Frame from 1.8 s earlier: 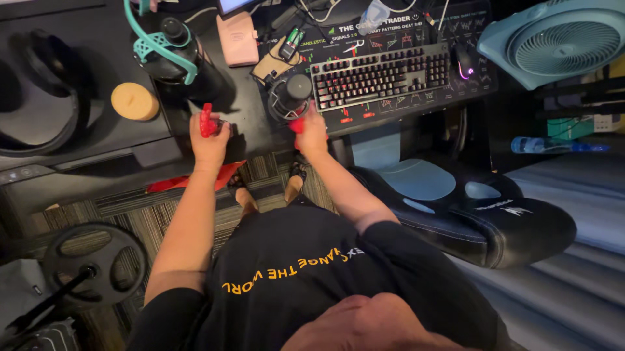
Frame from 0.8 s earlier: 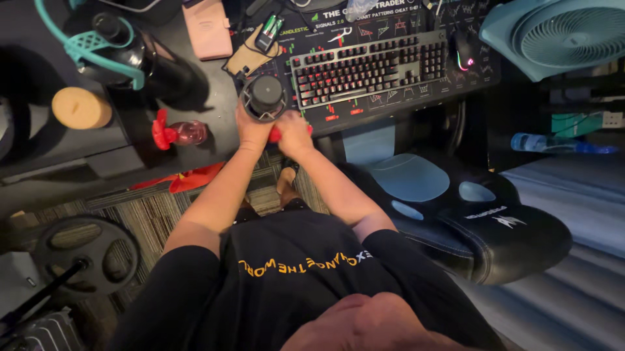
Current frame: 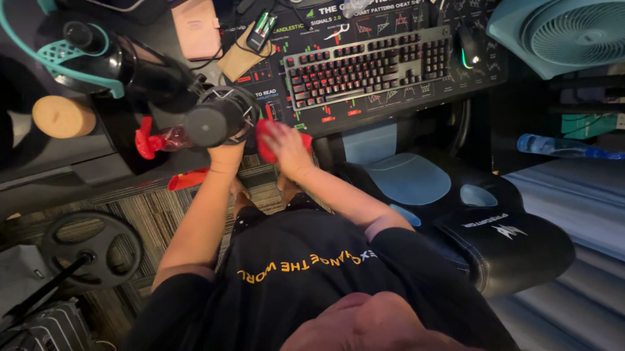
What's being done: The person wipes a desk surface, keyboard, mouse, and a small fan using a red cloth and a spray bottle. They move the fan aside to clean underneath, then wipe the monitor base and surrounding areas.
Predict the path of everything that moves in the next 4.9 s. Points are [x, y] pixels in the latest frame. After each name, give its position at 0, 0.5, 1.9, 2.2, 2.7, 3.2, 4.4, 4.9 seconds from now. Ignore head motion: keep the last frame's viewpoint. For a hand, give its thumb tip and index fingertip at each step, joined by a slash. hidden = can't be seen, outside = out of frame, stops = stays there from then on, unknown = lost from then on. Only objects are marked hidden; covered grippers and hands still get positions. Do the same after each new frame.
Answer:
red cloth: [275, 142] [266, 110] [332, 132] [310, 141] [418, 123] [336, 150] [331, 149] [331, 148]
black microphone with shock mount: [220, 119] [195, 108] [196, 109] [238, 117] [270, 127] [284, 130] stops
battery charger with tan pad: [254, 43] [254, 43] [254, 43] [254, 43] [254, 43] [254, 43] [278, 50] [280, 47]
left hand: [250, 127]/[236, 113] [239, 124]/[221, 102] [244, 126]/[229, 107] [269, 126]/[256, 111] [277, 130]/[265, 116] [253, 151]/[247, 136] [278, 64]/[268, 44] [276, 60]/[269, 30]
right hand: [276, 155]/[264, 135] [237, 132]/[240, 101] [317, 133]/[317, 120] [296, 153]/[291, 139] [408, 122]/[409, 112] [326, 164]/[318, 154] [318, 164]/[313, 153] [320, 163]/[313, 152]

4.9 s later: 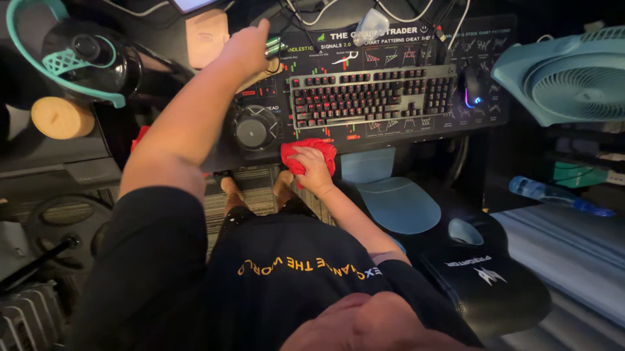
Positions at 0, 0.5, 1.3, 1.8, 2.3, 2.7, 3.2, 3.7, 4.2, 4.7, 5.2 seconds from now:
red cloth: [309, 156] [304, 157] [324, 56] [296, 47] [312, 40] [319, 42] [358, 76] [325, 78] [322, 76] [468, 104] [446, 84]
battery charger with tan pad: [270, 52] [260, 61] [266, 66] [268, 65] [269, 66] [269, 68] [246, 67] stops
left hand: [265, 63]/[261, 34] [251, 86]/[247, 55] [255, 88]/[250, 62] [256, 87]/[250, 64] [259, 90]/[254, 65] [267, 95]/[261, 54] [209, 78]/[202, 58] [209, 87]/[203, 67] [262, 39]/[267, 23] [284, 30]/[293, 31] [278, 34]/[282, 32]
right hand: [296, 169]/[290, 157] [300, 164]/[293, 149] [316, 73]/[305, 65] [289, 66]/[269, 44] [298, 59]/[288, 39] [300, 46]/[290, 33] [358, 74]/[345, 67] [322, 77]/[312, 75] [324, 76]/[312, 71] [472, 98]/[470, 85] [452, 75]/[453, 61]

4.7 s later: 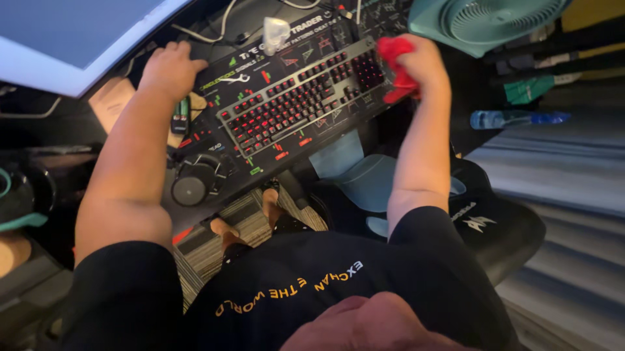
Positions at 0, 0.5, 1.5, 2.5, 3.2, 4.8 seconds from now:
red cloth: [396, 66] [371, 53] [388, 70] [278, 184] [303, 193] [388, 110]
pink spray bottle with red trigger: [103, 257] [103, 257] [103, 257] [103, 257] [108, 277] [273, 190]
left hand: [193, 72]/[203, 68] [189, 79]/[193, 75] [94, 120]/[74, 105] [41, 343]/[18, 345] [118, 258]/[80, 249] [284, 186]/[282, 174]
right hand: [398, 59]/[390, 47] [371, 43]/[367, 29] [392, 57]/[392, 43] [267, 190]/[262, 186] [317, 189]/[314, 172] [392, 106]/[388, 100]

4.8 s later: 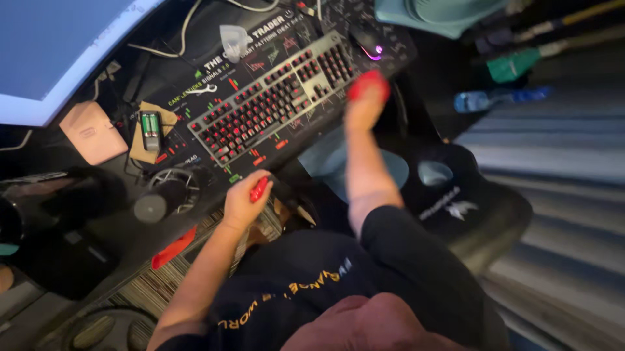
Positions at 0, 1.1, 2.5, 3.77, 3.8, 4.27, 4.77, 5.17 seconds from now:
red cloth: [369, 90] [381, 70] [416, 42] [408, 33] [409, 34] outside outside [442, 47]
pink spray bottle with red trigger: [260, 189] [277, 155] [288, 166] [288, 161] [289, 161] [286, 162] [288, 163] [291, 163]
black LED computer mouse: [367, 41] [367, 41] [362, 22] outside stops
left hand: [271, 184]/[267, 173] [289, 152]/[287, 142] [290, 162]/[288, 153] stops
right hand: [373, 85]/[368, 79] [373, 76]/[375, 58] [360, 46]/[371, 2] [386, 34]/[407, 20] [385, 41]/[410, 24] [347, 14]/outside outside [433, 52]/[436, 40]

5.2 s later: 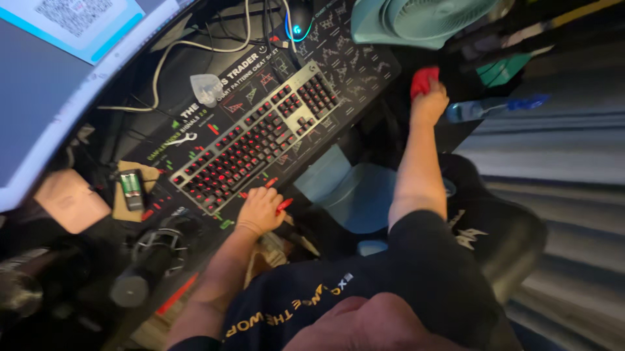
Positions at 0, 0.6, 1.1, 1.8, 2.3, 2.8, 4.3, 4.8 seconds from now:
red cloth: [424, 82] [417, 84] [412, 91] [383, 69] [383, 69] [383, 69] [467, 142] [567, 216]
pink spray bottle with red trigger: [283, 206] [283, 206] [285, 207] [282, 208] [283, 207] [285, 206] [291, 214] [329, 286]
black LED computer mouse: [298, 20] [298, 20] [298, 20] [297, 26] [331, 34] [335, 68] [354, 69] [354, 69]
black and blue gaming chair: [451, 216] [451, 216] [451, 216] [451, 216] [451, 216] [451, 216] [451, 216] [432, 252]
left hand: [282, 209]/[278, 201] [283, 210]/[280, 202] [284, 211]/[281, 202] [282, 212]/[278, 205] [283, 212]/[278, 205] [285, 210]/[281, 202] [291, 222]/[286, 212] [327, 291]/[340, 269]
right hand: [416, 82]/[419, 70] [409, 81]/[416, 67] [410, 79]/[414, 65] [302, 12]/outside [321, 32]/[332, 6] [329, 76]/[336, 28] [469, 134]/[466, 125] [561, 199]/[565, 183]

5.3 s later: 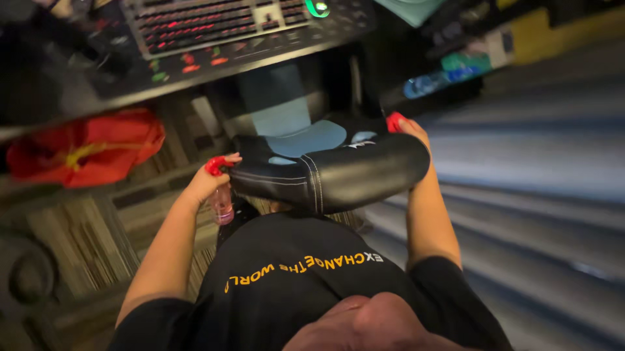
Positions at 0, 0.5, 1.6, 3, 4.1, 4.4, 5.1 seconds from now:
red cloth: [394, 122] [386, 152] [445, 105] [537, 46] [466, 65] [440, 70] [442, 88]
pink spray bottle with red trigger: [222, 193] [204, 216] [228, 81] [374, 62] [405, 100] [396, 93] [401, 104]
black and blue gaming chair: [317, 164] [303, 191] [320, 170] stops
blue spray bottle: [437, 81] [437, 81] [435, 66] [534, 24] [577, 8] stops
left hand: [225, 179]/[238, 160] [209, 200]/[217, 177] [251, 42]/[230, 30] [384, 26]/[374, 18] [430, 100]/[422, 91] [409, 97]/[400, 92] [419, 99]/[413, 93]
right hand: [400, 119]/[394, 121] [387, 150]/[383, 149] [436, 81]/[438, 76] [535, 19]/[543, 19] [467, 46]/[428, 51] [425, 63]/[411, 55] [406, 112]/[412, 85]

